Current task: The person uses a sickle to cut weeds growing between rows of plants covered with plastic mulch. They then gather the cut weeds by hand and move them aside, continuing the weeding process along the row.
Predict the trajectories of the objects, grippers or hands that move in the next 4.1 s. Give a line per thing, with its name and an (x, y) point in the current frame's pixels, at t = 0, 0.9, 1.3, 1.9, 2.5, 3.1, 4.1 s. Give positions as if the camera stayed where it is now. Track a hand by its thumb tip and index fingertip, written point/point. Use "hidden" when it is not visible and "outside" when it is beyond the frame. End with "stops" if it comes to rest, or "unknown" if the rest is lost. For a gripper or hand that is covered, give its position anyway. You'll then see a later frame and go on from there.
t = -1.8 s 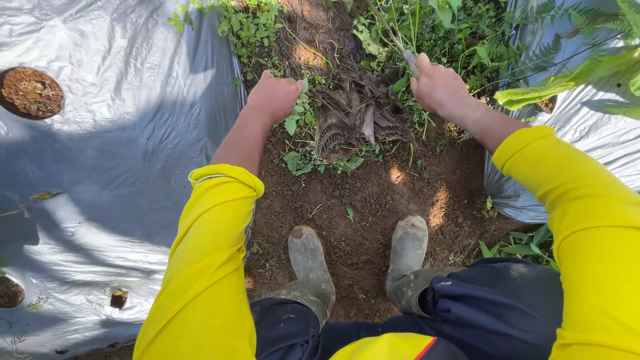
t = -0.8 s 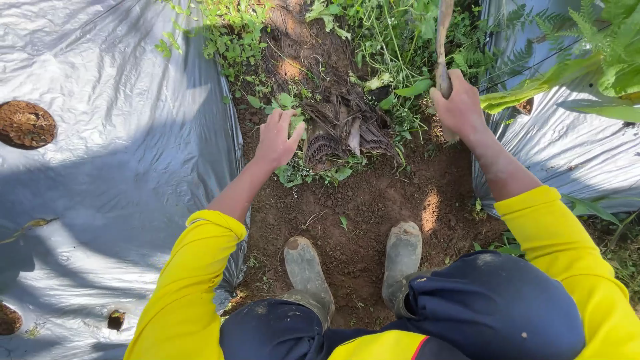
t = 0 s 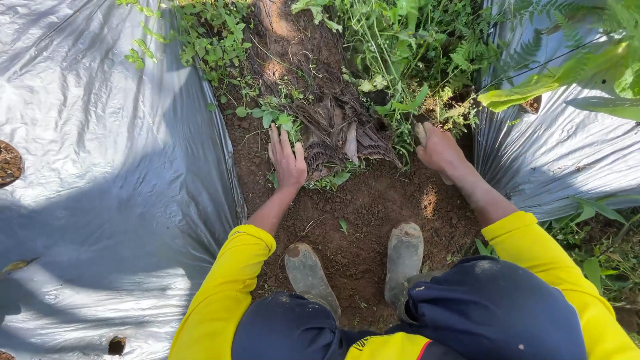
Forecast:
sickle with wooden handle: (412, 116) (405, 136) (389, 144) (366, 171) (375, 176) outside hidden
bundle of cut weeds and dried brown leaves: (340, 130) (340, 130) (339, 133) (328, 143) (320, 126) hidden hidden
left hand: (297, 143)/(283, 125) (296, 147)/(281, 124) (301, 145)/(285, 124) (304, 154)/(288, 132) (288, 153)/(267, 122) unknown
right hand: (418, 153)/(423, 141) (416, 167)/(416, 153) (394, 178)/(393, 163) (375, 196)/(363, 178) (385, 199)/(370, 173) outside unknown

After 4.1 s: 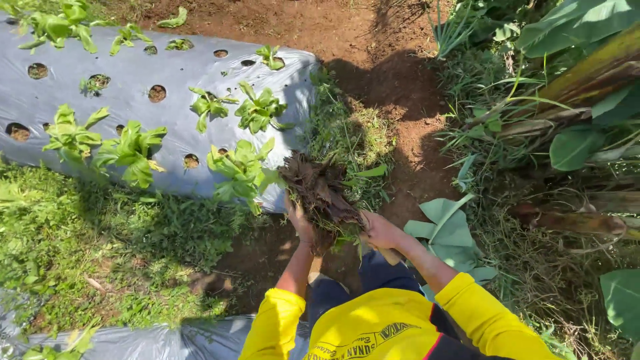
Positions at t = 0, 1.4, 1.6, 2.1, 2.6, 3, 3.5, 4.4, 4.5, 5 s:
sickle with wooden handle: (362, 222) (381, 89) (372, 93) (369, 99) (378, 97) (377, 104) (365, 116) (337, 137) (335, 138) (323, 149)
bundle of cut weeds and dried brown leaves: (325, 192) (344, 129) stops
left hand: (296, 201)/(284, 187) (350, 83)/(340, 60) (358, 74)/(341, 53) (359, 74)/(345, 48) (372, 64)/(362, 36) (364, 63)/(357, 40) (349, 91)/(360, 68) (310, 104)/(318, 76) (308, 105)/(316, 78) (286, 115)/(293, 87)
right hand: (363, 223)/(360, 203) (379, 114)/(378, 115) (374, 123)/(373, 125) (381, 127)/(375, 128) (390, 125)/(400, 123) (398, 126)/(405, 122) (389, 139)/(395, 136) (360, 160)/(368, 152) (358, 162)/(366, 155) (348, 170)/(356, 162)

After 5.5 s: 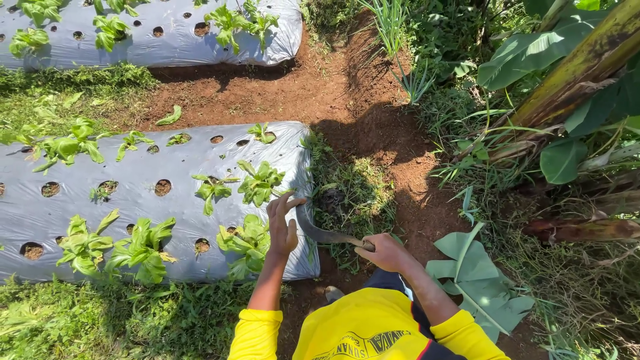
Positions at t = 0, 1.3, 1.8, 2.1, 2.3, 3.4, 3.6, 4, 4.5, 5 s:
sickle with wooden handle: (331, 237) (327, 242) (342, 208) (332, 214) (328, 210) (325, 201) (321, 203) (318, 209) (315, 207) (312, 210)
left hand: (289, 218)/(289, 192) (280, 209)/(276, 186) (298, 216)/(289, 200) (310, 225)/(308, 214) (316, 223)/(311, 217) (298, 206)/(285, 178) (301, 208)/(285, 182) (300, 214)/(280, 189) (294, 213)/(274, 185) (294, 215)/(277, 188)
right hand: (357, 250)/(361, 240) (356, 252)/(358, 247) (359, 233)/(365, 247) (351, 237)/(356, 251) (350, 236)/(349, 225) (335, 235)/(323, 239) (320, 249)/(327, 253) (319, 256)/(323, 257) (322, 257)/(319, 253) (320, 260)/(316, 255)

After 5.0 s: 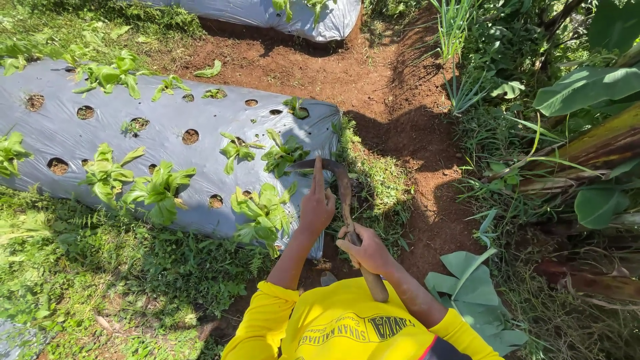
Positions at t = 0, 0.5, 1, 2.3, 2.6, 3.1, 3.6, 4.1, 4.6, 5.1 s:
sickle with wooden handle: (345, 191) (341, 195) (338, 198) (380, 175) (384, 182) (395, 190) (378, 192) (373, 196) stops
left hand: (327, 192)/(320, 160) (329, 193)/(329, 166) (325, 198)/(318, 170) (295, 175)/(304, 157) (292, 170)/(308, 156) (278, 178)/(295, 159) (293, 188)/(306, 160) (300, 188)/(314, 160) (303, 193)/(311, 164) (293, 197)/(299, 167)
right hand: (342, 242)/(339, 236) (337, 246)/(337, 243) (335, 248)/(336, 247) (371, 221)/(359, 219) (385, 217)/(372, 222) (385, 221)/(374, 223) (372, 231)/(363, 240) (367, 234)/(358, 243) stops

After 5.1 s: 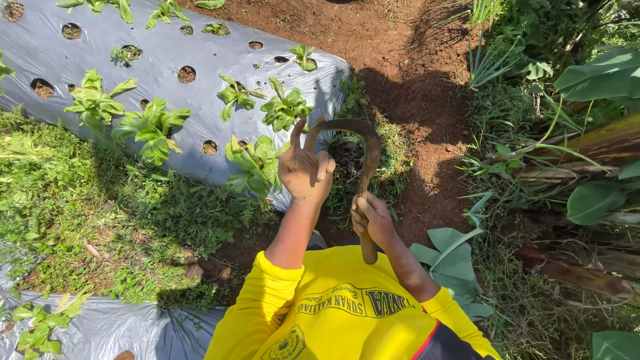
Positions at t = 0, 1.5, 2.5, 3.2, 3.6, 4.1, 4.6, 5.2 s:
sickle with wooden handle: (372, 157) (351, 169) (348, 160) (315, 163) (285, 202) (266, 267) (253, 279) (260, 278)
left hand: (290, 150)/(299, 118) (294, 146)/(280, 132) (282, 182)/(284, 178) (300, 201)/(299, 195) (289, 249)/(290, 242) (291, 302)/(283, 296) (278, 329)/(270, 320) (283, 327)/(276, 319)
right hand: (362, 198)/(352, 209) (354, 204)/(343, 211) (351, 198)/(342, 207) (330, 204)/(325, 201) (313, 225)/(315, 225) (300, 277)/(305, 272) (289, 289)/(295, 282) (298, 291)/(302, 282)

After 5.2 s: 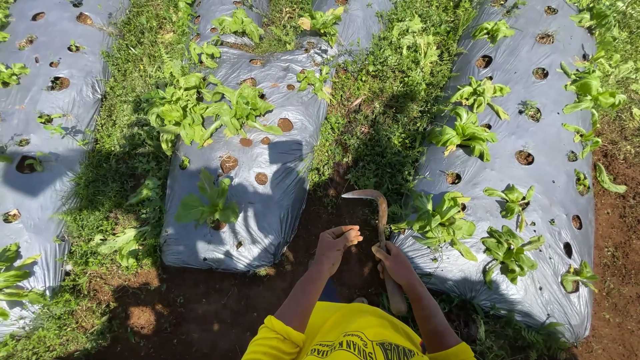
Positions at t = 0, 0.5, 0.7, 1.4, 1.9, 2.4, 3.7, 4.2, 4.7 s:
sickle with wooden handle: (383, 215) (379, 220) (381, 222) (387, 220) (394, 220) (400, 220) (414, 209) (411, 210) (402, 217)
left hand: (355, 231)/(357, 226) (353, 238)/(355, 236) (355, 240)/(358, 235) (362, 237)/(362, 231) (363, 232)/(367, 230) (364, 228)/(369, 230) (366, 228)/(371, 232) (382, 220)/(380, 222) (378, 215)/(380, 182)
right hand: (372, 247)/(374, 252) (370, 253)/(372, 261) (374, 255)/(373, 262) (379, 254)/(379, 258) (386, 254)/(385, 258) (393, 252)/(390, 256) (398, 249)/(404, 237) (398, 255)/(399, 240) (388, 261)/(393, 244)

